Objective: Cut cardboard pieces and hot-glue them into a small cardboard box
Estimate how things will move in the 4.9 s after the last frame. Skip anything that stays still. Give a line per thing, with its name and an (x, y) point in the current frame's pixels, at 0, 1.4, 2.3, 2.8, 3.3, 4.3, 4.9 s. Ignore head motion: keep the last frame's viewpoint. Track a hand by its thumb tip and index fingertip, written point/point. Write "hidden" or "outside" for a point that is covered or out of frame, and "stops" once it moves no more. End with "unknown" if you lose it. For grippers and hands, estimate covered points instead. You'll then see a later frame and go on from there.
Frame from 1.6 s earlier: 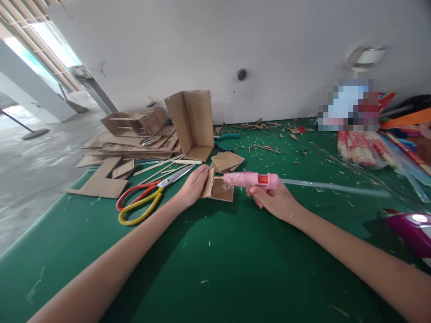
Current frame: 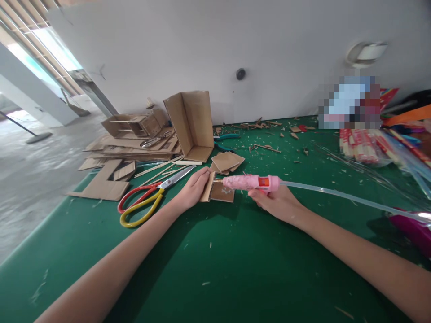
pink hot glue gun: (255, 183) (254, 185) (283, 146) (281, 142) (281, 142) (275, 143) (274, 146)
left hand: (210, 171)/(212, 181) (208, 169)/(210, 179) (217, 172)/(213, 172) (217, 169)/(217, 170) (213, 169)/(212, 171) (218, 166)/(213, 166) (229, 159)/(215, 165)
right hand: (246, 189)/(258, 200) (246, 197)/(256, 204) (275, 152)/(275, 162) (273, 147)/(284, 158) (273, 146)/(281, 158) (268, 153)/(284, 161) (234, 200)/(227, 180)

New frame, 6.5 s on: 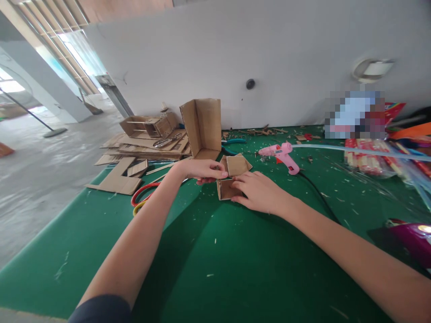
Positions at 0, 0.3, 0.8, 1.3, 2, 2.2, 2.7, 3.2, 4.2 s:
left hand: (231, 179)/(219, 179) (234, 183)/(221, 180) (235, 175)/(221, 180) (231, 176)/(221, 180) (228, 177)/(220, 180) (229, 176)/(220, 180) (229, 164)/(221, 170) (229, 187)/(214, 184) (219, 179)/(221, 173)
right hand: (233, 197)/(233, 190) (233, 198)/(232, 189) (233, 198)/(231, 190) (232, 198)/(230, 190) (231, 199)/(229, 190) (231, 199)/(229, 191) (227, 204)/(232, 190) (239, 183)/(235, 183) (278, 188)/(304, 198)

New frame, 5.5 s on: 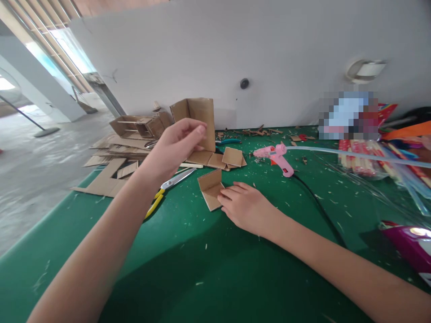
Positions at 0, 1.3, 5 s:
left hand: (206, 126)/(209, 129) (231, 141)/(245, 158) (206, 168)/(211, 165)
right hand: (225, 205)/(221, 202) (236, 179)/(234, 180) (269, 164)/(281, 169)

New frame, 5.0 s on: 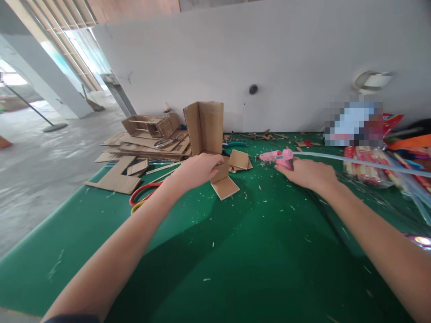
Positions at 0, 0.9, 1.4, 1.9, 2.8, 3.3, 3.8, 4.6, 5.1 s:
pink hot glue gun: (279, 157) (250, 168) (251, 168) (254, 167) (232, 178) (231, 179) (233, 177) (244, 172) (246, 169)
left hand: (218, 168)/(222, 166) (217, 145)/(213, 148) unknown
right hand: (277, 167)/(288, 173) (249, 167)/(242, 166) (250, 168)/(243, 166) (248, 174)/(243, 182) (231, 186)/(233, 191) (229, 185)/(233, 190) (232, 183)/(230, 184) (241, 177)/(238, 179) (243, 176)/(243, 181)

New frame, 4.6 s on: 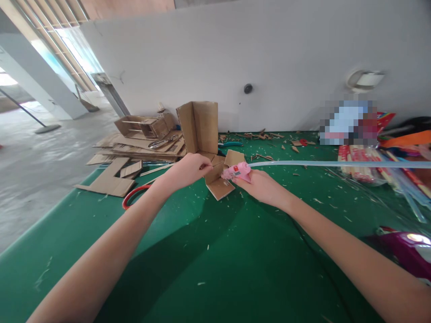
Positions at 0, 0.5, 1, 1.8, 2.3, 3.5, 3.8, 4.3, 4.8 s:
pink hot glue gun: (238, 172) (240, 170) (247, 165) (249, 166) (239, 188) (234, 190) (238, 185) (242, 181) (244, 178)
left hand: (210, 168)/(202, 176) (210, 168)/(202, 176) (210, 167)/(206, 176) (219, 166)/(224, 168) (218, 172)/(208, 182) (218, 172)/(206, 182) stops
right hand: (235, 178)/(232, 180) (237, 177)/(238, 181) (242, 171)/(251, 184) (245, 173)/(252, 186) (238, 197)/(230, 194) (235, 198)/(227, 193) (238, 195)/(224, 186) (241, 189)/(227, 181) (243, 185)/(229, 176)

